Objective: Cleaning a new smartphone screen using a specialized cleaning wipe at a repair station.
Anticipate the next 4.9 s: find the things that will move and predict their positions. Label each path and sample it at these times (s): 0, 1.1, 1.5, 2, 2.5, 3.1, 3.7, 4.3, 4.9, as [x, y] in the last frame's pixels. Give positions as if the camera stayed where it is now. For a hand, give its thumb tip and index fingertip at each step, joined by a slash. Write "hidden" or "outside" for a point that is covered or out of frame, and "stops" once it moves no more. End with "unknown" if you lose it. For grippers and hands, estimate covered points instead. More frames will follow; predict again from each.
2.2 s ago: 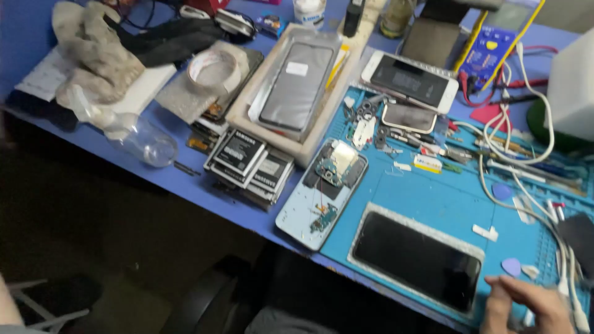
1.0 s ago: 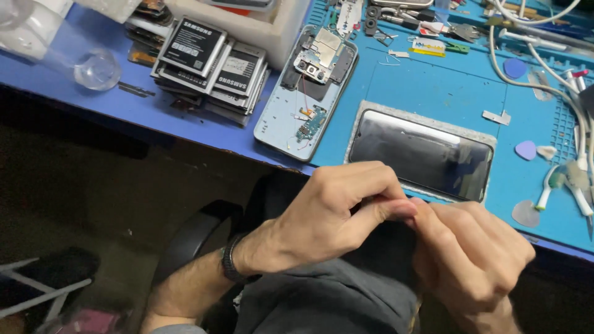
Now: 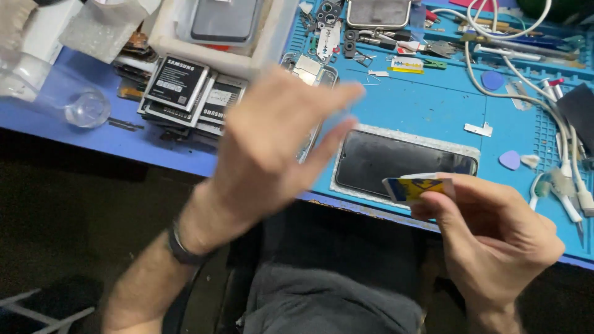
yellow and blue wipe packet: [418, 188] [420, 188] [420, 193] [398, 254] [385, 244] [377, 251] [390, 252] [419, 236] [473, 15]
left hand: [353, 113]/[347, 79] [408, 188]/[401, 189] [413, 198]/[408, 194] [390, 264]/[391, 257] [383, 269]/[382, 248] [377, 269]/[366, 261] [365, 245]/[379, 245] [398, 232]/[395, 233] [375, 217]/[362, 217]
right hand: [425, 191]/[444, 178] [422, 190]/[441, 182] [424, 193]/[439, 189] [443, 298]/[402, 245] [424, 298]/[398, 247] [394, 281]/[384, 249] [406, 244]/[395, 253] [431, 238]/[425, 232] [481, 18]/[495, 19]

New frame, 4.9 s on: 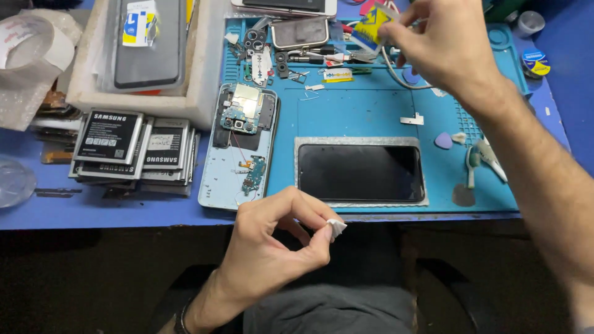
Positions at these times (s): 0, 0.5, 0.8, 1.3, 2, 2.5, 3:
yellow and blue wipe packet: [374, 26] [350, 42] hidden hidden hidden hidden hidden
small white cleaning wipe: [336, 228] [306, 199] [311, 195] [346, 182] [347, 207] [350, 204] [354, 228]
left hand: [333, 229]/[319, 234] [305, 200]/[288, 208] [309, 199]/[295, 201] [328, 212]/[304, 183] [332, 218]/[334, 201] [324, 217]/[335, 199] [336, 223]/[346, 206]
right hand: [381, 28]/[393, 28] [376, 59]/[400, 50] [327, 222]/[335, 169] [346, 193]/[356, 185] [341, 221]/[355, 225] [343, 229]/[353, 220] [352, 233]/[372, 246]

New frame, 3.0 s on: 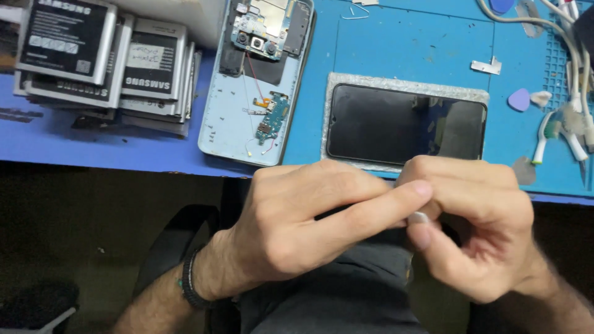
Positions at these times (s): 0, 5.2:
small white cleaning wipe: [419, 218] [468, 114]
left hand: [397, 211]/[419, 190] [388, 153]/[380, 116]
right hand: [413, 224]/[428, 238] [459, 141]/[455, 123]

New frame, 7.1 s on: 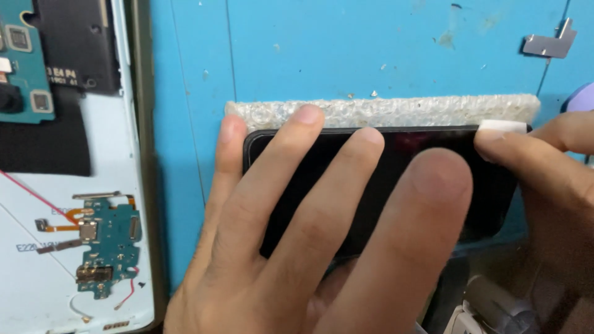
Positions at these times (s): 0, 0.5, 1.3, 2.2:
small white cleaning wipe: [502, 128] [501, 133] [495, 123] [470, 126]
left hand: [383, 229]/[377, 202] [375, 224]/[369, 202] [389, 239]/[387, 218] [394, 249]/[393, 233]
right hand: [494, 172]/[490, 136] [499, 188]/[497, 125] [506, 167]/[487, 124] [479, 158]/[472, 120]

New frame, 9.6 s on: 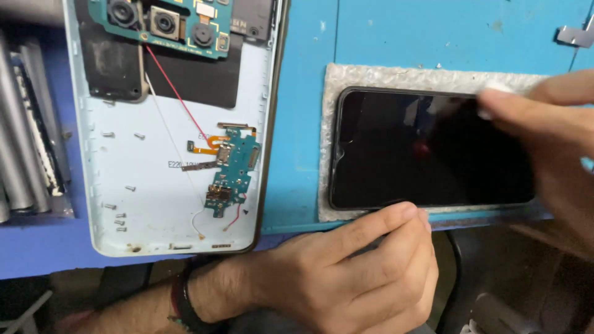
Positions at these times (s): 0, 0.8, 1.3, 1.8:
small white cleaning wipe: [432, 148] outside [578, 269] outside
left hand: [419, 283]/[428, 253] outside outside [580, 303]/outside

